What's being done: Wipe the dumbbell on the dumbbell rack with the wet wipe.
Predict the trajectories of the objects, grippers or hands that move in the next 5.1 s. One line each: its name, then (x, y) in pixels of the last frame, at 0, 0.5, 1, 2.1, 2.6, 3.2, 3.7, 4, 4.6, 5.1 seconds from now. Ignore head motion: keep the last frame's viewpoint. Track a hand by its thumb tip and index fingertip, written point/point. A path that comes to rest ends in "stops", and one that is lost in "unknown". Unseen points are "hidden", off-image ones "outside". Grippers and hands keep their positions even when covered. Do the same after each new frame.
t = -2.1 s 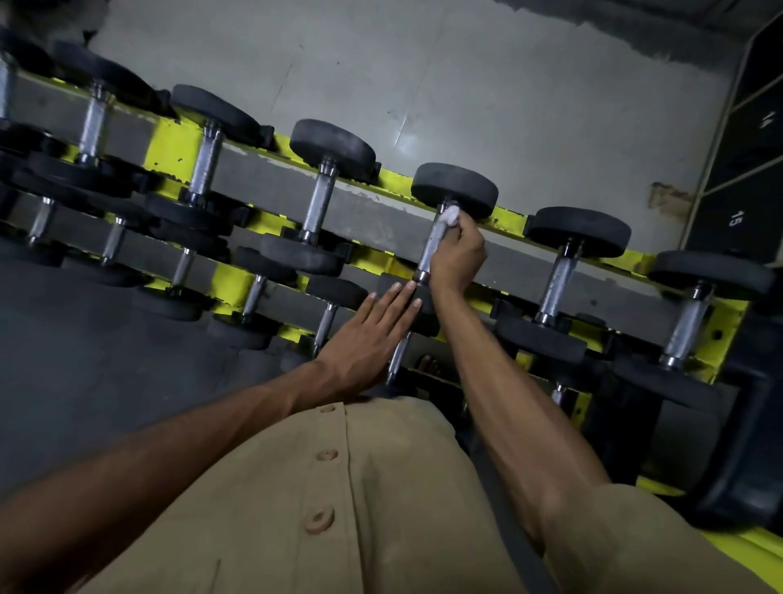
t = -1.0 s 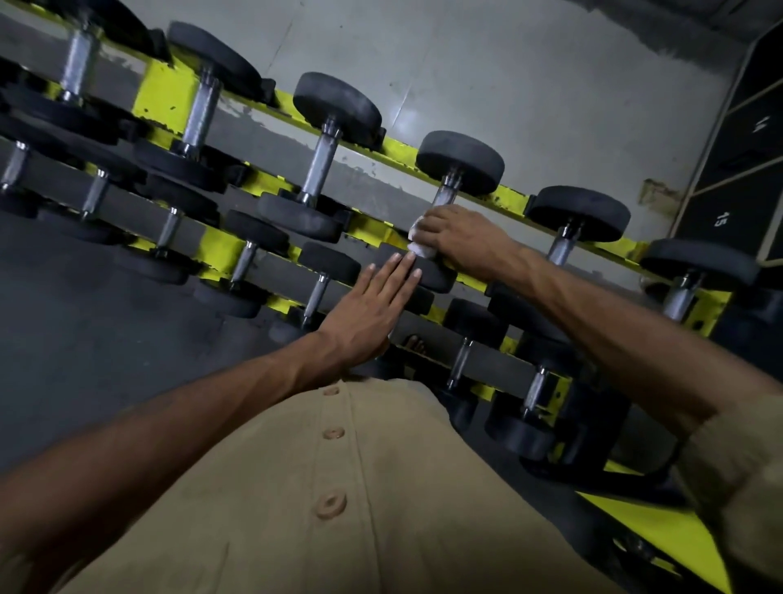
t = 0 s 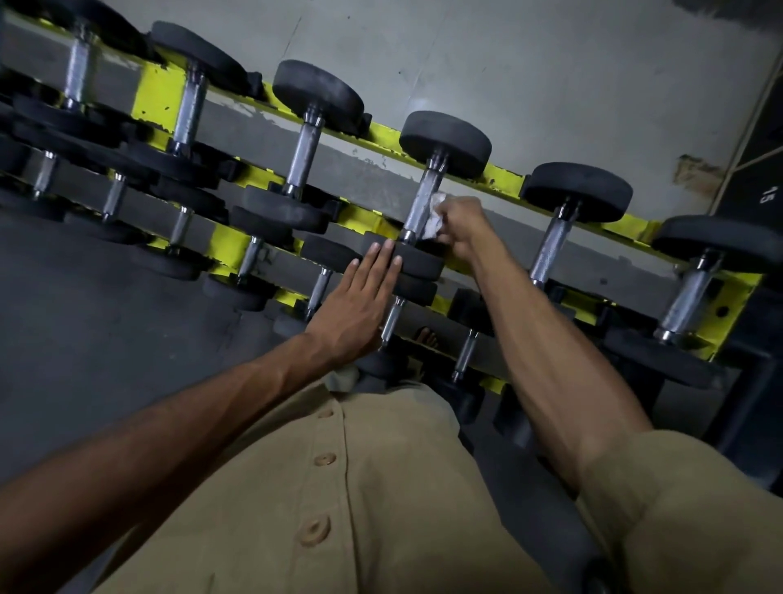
small white wet wipe: (434, 217) (431, 220) (416, 215) (421, 230) (409, 226) (418, 229) (401, 230) (392, 231) (419, 176) (443, 190)
left hand: (382, 317)/(390, 253) (377, 326)/(390, 253) (369, 322)/(388, 253) (374, 323)/(388, 254) (375, 332)/(388, 254) (375, 331)/(389, 255) (371, 320)/(389, 253) (365, 316)/(389, 253) (372, 322)/(390, 253) (376, 329)/(388, 256)
right hand: (437, 212)/(435, 210) (438, 216)/(429, 210) (424, 226)/(423, 217) (429, 239)/(427, 234) (431, 241)/(411, 232) (413, 233)/(414, 231) (394, 227)/(396, 231) (398, 230)/(407, 229) (416, 203)/(414, 194) (449, 179)/(437, 173)

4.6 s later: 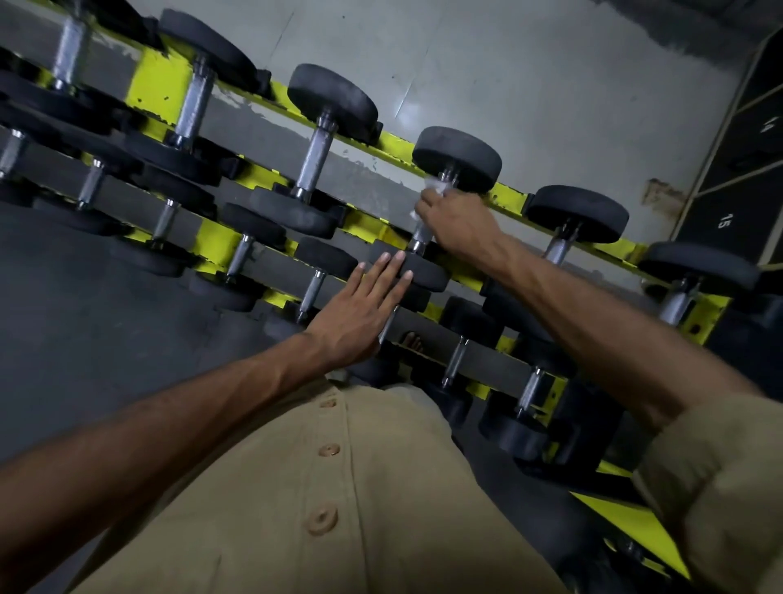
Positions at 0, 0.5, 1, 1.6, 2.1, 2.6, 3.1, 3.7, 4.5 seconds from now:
small white wet wipe: (432, 190) (452, 204) (439, 201) (437, 237) (454, 190) (409, 211) (464, 234) (539, 266) hidden
left hand: (379, 331)/(403, 265) (384, 338)/(401, 267) (379, 341)/(401, 267) (379, 336)/(402, 266) (372, 335)/(400, 266) (370, 332)/(398, 266) (373, 338)/(395, 274) (504, 398)/(541, 339) (515, 391)/(539, 335)
right hand: (428, 216)/(425, 206) (459, 194)/(447, 187) (445, 207)/(440, 200) (443, 247)/(431, 239) (460, 189)/(449, 189) (417, 210)/(428, 206) (399, 243)/(411, 244) (541, 258)/(548, 267) (539, 297)/(529, 300)

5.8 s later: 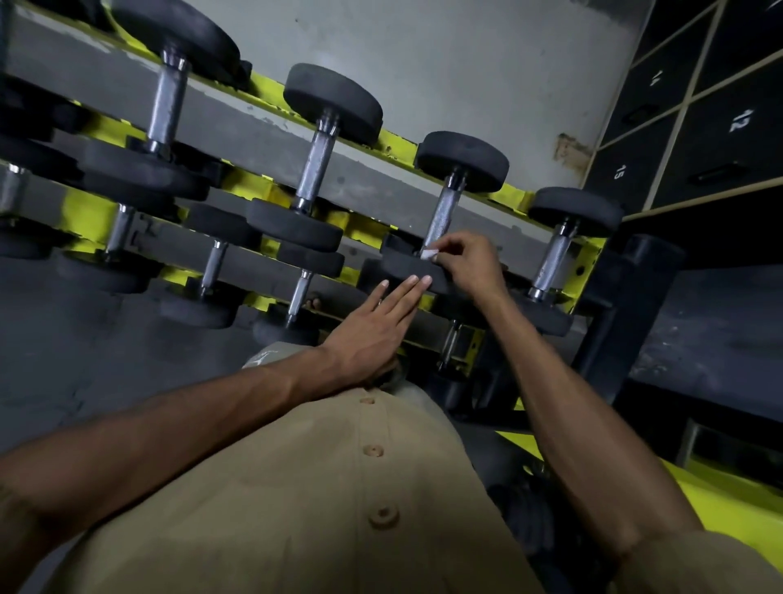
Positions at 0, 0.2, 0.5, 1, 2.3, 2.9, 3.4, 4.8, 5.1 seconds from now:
small white wet wipe: (429, 254) hidden hidden hidden (462, 192) (469, 189) (429, 198) (452, 213) (442, 209)
left hand: (399, 341)/(416, 288) (395, 336)/(415, 286) (402, 326)/(418, 288) (416, 331)/(426, 288) (406, 322)/(433, 282) (400, 325)/(431, 282) (402, 331)/(433, 282) (396, 325)/(432, 283) (395, 323)/(433, 281)
right hand: (432, 257)/(428, 251) (424, 247)/(416, 250) (436, 248)/(429, 246) (434, 253)/(427, 252) (455, 200)/(441, 204) (464, 196)/(459, 201) (436, 206)/(440, 200) (457, 225)/(448, 229) (447, 211)/(443, 221)

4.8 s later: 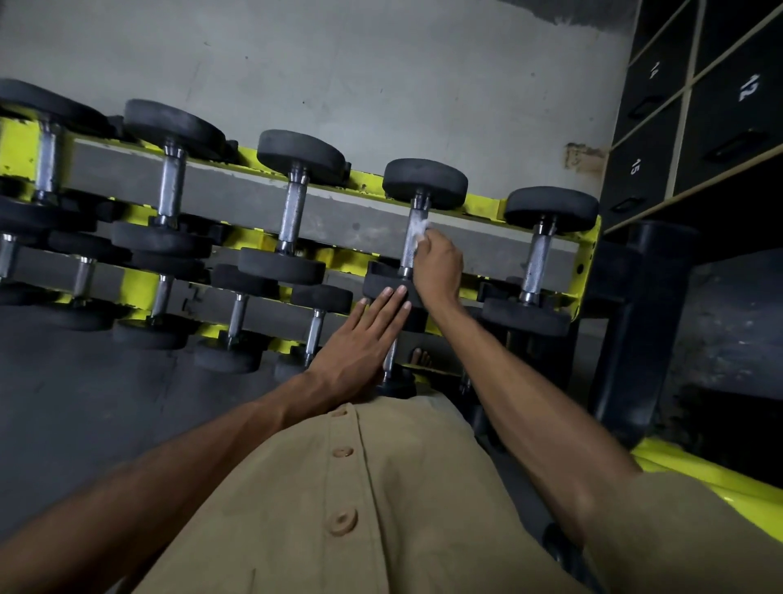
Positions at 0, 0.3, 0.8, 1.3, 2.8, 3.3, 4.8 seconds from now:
small white wet wipe: (420, 230) (410, 229) (419, 240) (424, 252) (409, 223) (403, 249) (417, 270)
right hand: (426, 241)/(420, 247) (414, 230)/(416, 240) (413, 238)/(410, 251) (430, 260)/(422, 245) (431, 239)/(409, 235) (422, 255)/(410, 248) (422, 275)/(423, 267)

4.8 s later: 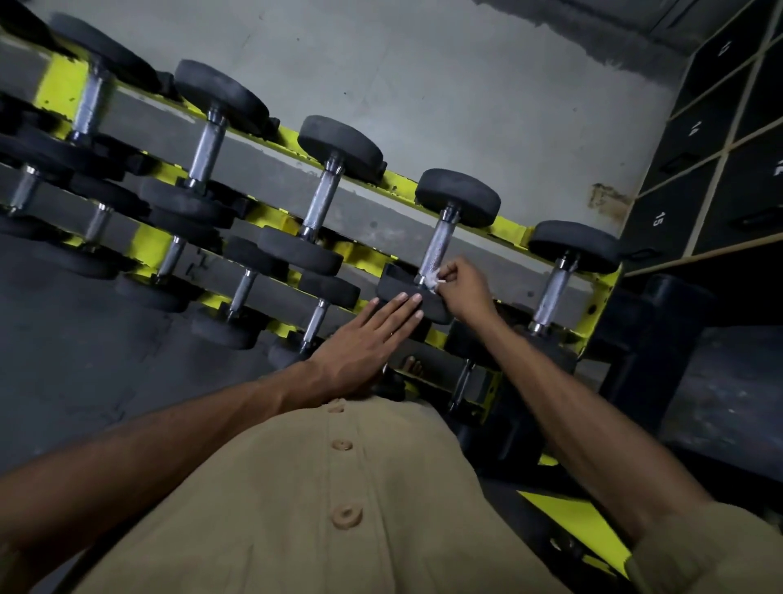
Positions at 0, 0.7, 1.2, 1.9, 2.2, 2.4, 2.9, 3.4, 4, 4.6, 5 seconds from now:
small white wet wipe: (432, 280) (433, 258) (440, 256) hidden hidden hidden (436, 225) (448, 230) (441, 263) (428, 268) (421, 272)
right hand: (436, 287)/(439, 278) (442, 259)/(435, 256) (440, 251)/(427, 252) (426, 258)/(418, 245) (431, 247)/(433, 238) (426, 265)/(418, 267) (453, 243)/(439, 229) (445, 230)/(455, 228) (449, 244)/(439, 253) (435, 270)/(442, 270) (443, 278)/(429, 259)

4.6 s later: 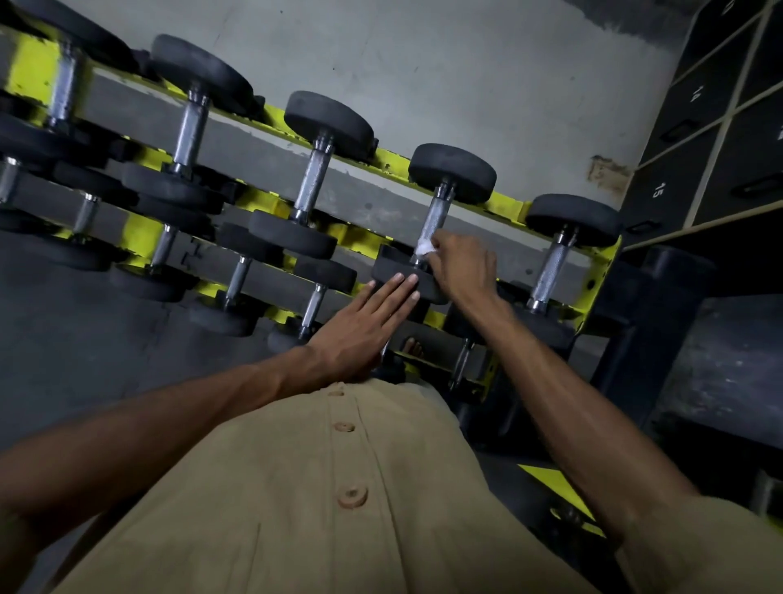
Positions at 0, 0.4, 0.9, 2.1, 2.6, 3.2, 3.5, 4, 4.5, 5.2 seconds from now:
small white wet wipe: (425, 247) (417, 252) hidden (424, 250) (446, 219) (432, 252) (428, 255) (393, 255) (394, 254) (436, 249)
left hand: (379, 332)/(410, 287) (371, 326)/(411, 286) (375, 323)/(410, 286) (381, 333)/(410, 286) (393, 351)/(411, 290) (389, 346)/(411, 289) (386, 341)/(409, 288) (387, 335)/(408, 288) (389, 339)/(409, 288) (382, 330)/(407, 287)
right hand: (431, 250)/(439, 250) (440, 257)/(424, 239) (423, 252)/(410, 246) (426, 259)/(436, 251) (449, 209)/(438, 217) (427, 266)/(422, 257) (432, 263)/(433, 266) (412, 251)/(412, 260) (413, 251)/(419, 254) (433, 257)/(427, 259)

